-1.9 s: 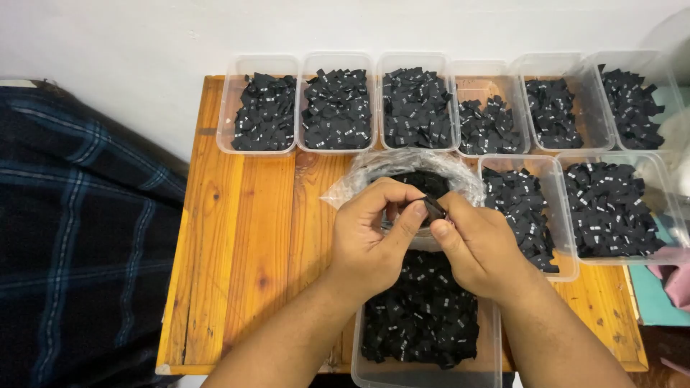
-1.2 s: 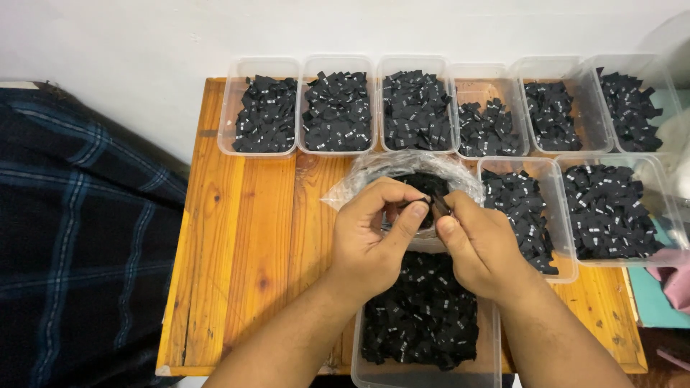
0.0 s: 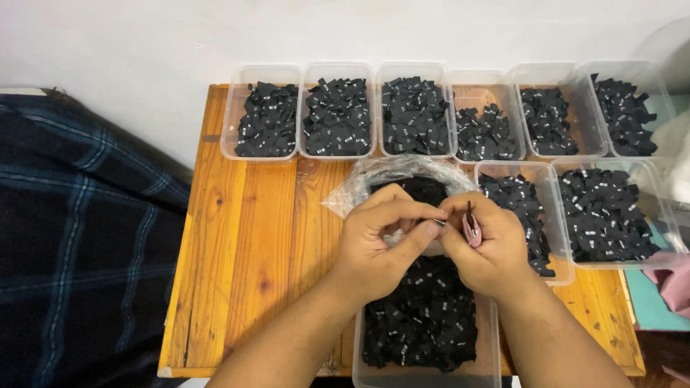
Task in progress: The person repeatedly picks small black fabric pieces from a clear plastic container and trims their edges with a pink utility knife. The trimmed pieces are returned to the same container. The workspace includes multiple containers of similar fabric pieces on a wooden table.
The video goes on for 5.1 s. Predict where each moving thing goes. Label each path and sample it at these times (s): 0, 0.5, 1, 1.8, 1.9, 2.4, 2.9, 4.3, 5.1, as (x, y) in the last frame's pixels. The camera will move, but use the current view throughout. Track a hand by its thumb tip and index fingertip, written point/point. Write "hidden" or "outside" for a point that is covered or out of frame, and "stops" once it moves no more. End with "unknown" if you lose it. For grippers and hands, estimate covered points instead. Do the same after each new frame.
pink thread snips with black blades: (471, 227) (476, 225) (479, 217) (486, 212) (484, 212) (487, 216) (485, 216) (436, 218) (436, 220)
small black fabric label: (441, 222) (435, 214) (438, 213) (438, 211) (438, 210) (438, 212) (437, 211) (415, 207) (415, 210)
left hand: (437, 224)/(442, 213) (428, 212)/(427, 205) (435, 215)/(438, 210) (430, 214)/(431, 212) (431, 213)/(431, 211) (432, 215)/(434, 212) (431, 212)/(431, 210) (418, 209)/(417, 211) (418, 210)/(417, 217)
right hand: (442, 224)/(440, 217) (444, 221)/(445, 218) (448, 215)/(446, 212) (459, 206)/(452, 200) (455, 208)/(447, 201) (448, 210)/(448, 208) (446, 210)/(446, 206) (435, 217)/(423, 229) (436, 218)/(428, 235)

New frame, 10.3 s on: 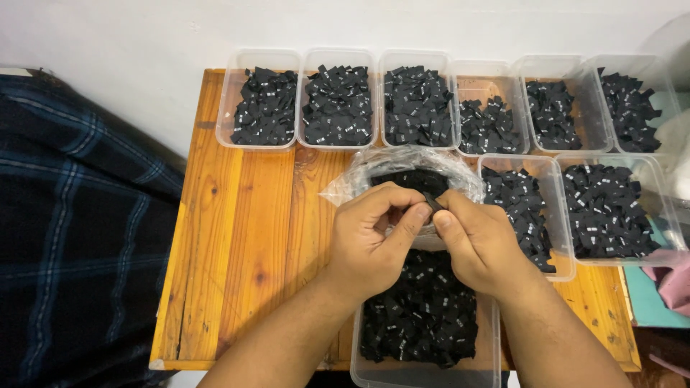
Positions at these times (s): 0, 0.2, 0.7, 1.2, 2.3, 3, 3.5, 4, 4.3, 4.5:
pink thread snips with black blades: (441, 209) (444, 210) (442, 211) (440, 212) (442, 211) (444, 206) (460, 213) (477, 212) stops
small black fabric label: (427, 202) (428, 201) (424, 201) (423, 201) (425, 202) (427, 200) (431, 202) (437, 200) stops
left hand: (426, 201)/(428, 213) (424, 199)/(428, 210) (423, 200)/(430, 210) (422, 199)/(429, 209) (424, 201)/(428, 212) (424, 200)/(428, 208) (416, 196)/(424, 181) (428, 208)/(433, 186) (421, 205)/(429, 183) (416, 204)/(428, 181)
right hand: (446, 207)/(432, 229) (446, 205)/(434, 225) (443, 206)/(431, 225) (442, 209)/(432, 227) (443, 211)/(432, 229) (447, 206)/(436, 225) (436, 208)/(435, 203) (448, 201)/(447, 204) stops

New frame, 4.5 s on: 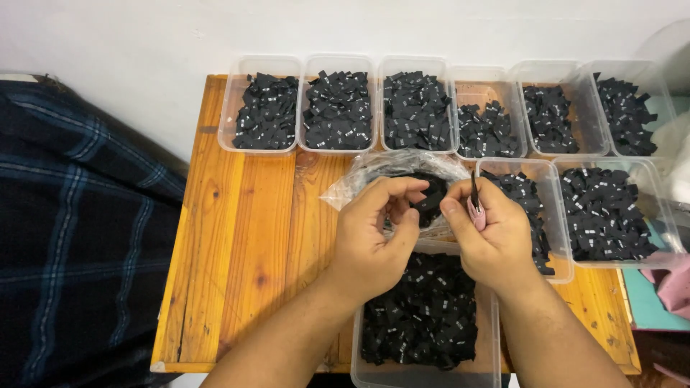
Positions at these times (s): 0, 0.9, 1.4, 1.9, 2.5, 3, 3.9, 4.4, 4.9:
pink thread snips with black blades: (477, 210) (537, 202) (523, 199) (502, 209) (481, 216) (478, 218) (489, 213) (482, 216) (489, 216)
small black fabric label: (438, 199) (517, 198) hidden hidden hidden hidden hidden hidden hidden
left hand: (414, 206)/(426, 184) (445, 291)/(443, 288) (427, 305)/(421, 320) (439, 304)/(427, 312) (429, 215)/(432, 208) (430, 215)/(434, 187) (430, 219)/(440, 192) (435, 224)/(442, 197) (436, 222)/(441, 196)
right hand: (449, 199)/(447, 205) (516, 206)/(541, 225) (494, 195)/(493, 197) (474, 205)/(461, 200) (450, 216)/(449, 205) (447, 211)/(443, 211) (459, 201)/(455, 204) (449, 216)/(450, 211) (452, 206)/(452, 206)

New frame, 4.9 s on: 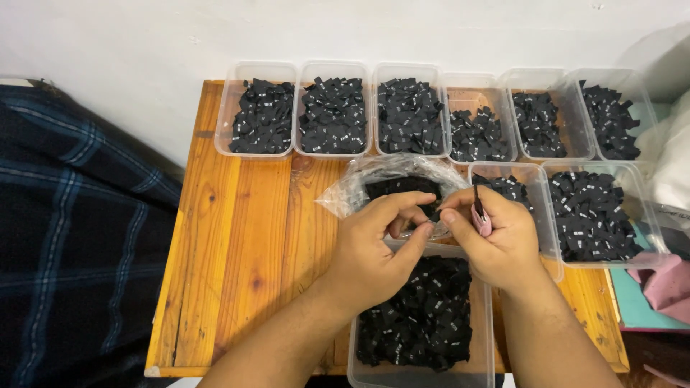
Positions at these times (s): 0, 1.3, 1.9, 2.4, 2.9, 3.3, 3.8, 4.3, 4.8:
pink thread snips with black blades: (480, 218) (475, 223) (482, 219) (482, 219) (482, 218) (479, 216) (475, 221) (472, 207) (447, 222)
small black fabric label: (434, 212) (439, 227) (436, 218) (433, 219) (435, 218) (434, 215) (429, 214) (417, 204) (414, 202)
left hand: (428, 223)/(433, 198) (428, 224)/(444, 238) (429, 223)/(435, 208) (432, 223)/(435, 212) (429, 220)/(434, 214) (433, 219)/(434, 208) (430, 220)/(430, 205) (418, 207)/(417, 197) (412, 203)/(412, 192)
right hand: (444, 208)/(444, 208) (445, 225)/(437, 219) (443, 219)/(442, 212) (440, 218)/(441, 212) (439, 215)/(439, 210) (438, 211)/(438, 207) (436, 215)/(438, 209) (470, 210)/(446, 199) (443, 223)/(427, 214)

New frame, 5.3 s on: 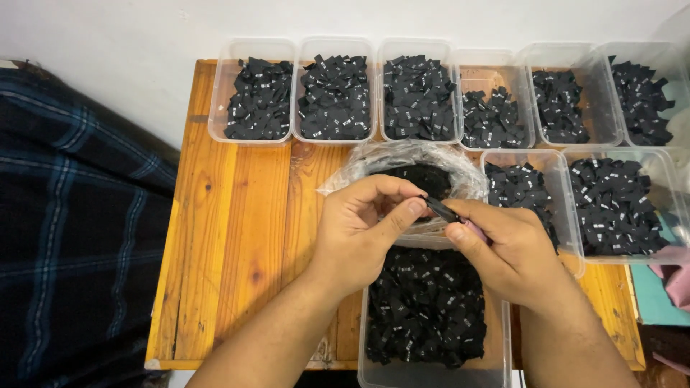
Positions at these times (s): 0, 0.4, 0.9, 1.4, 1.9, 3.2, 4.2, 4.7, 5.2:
pink thread snips with black blades: (456, 219) (456, 218) (456, 218) (455, 218) (468, 209) (462, 218) (464, 220) (475, 212) (472, 208)
small black fabric label: (425, 198) (424, 198) (425, 199) (424, 201) (419, 196) (424, 206) (424, 208) (422, 197) (407, 192)
left hand: (426, 202)/(424, 194) (426, 204)/(424, 195) (423, 203)/(424, 197) (427, 204)/(425, 197) (410, 197)/(424, 193) (420, 208)/(425, 212) (421, 212)/(426, 211) (416, 201)/(426, 193) (413, 199)/(417, 183)
right hand: (453, 225)/(435, 211) (456, 220)/(434, 213) (456, 222)/(433, 213) (453, 219)/(430, 216) (464, 220)/(463, 198) (450, 226)/(451, 208) (451, 229)/(454, 213) (464, 219)/(465, 205) (457, 213)/(460, 192)

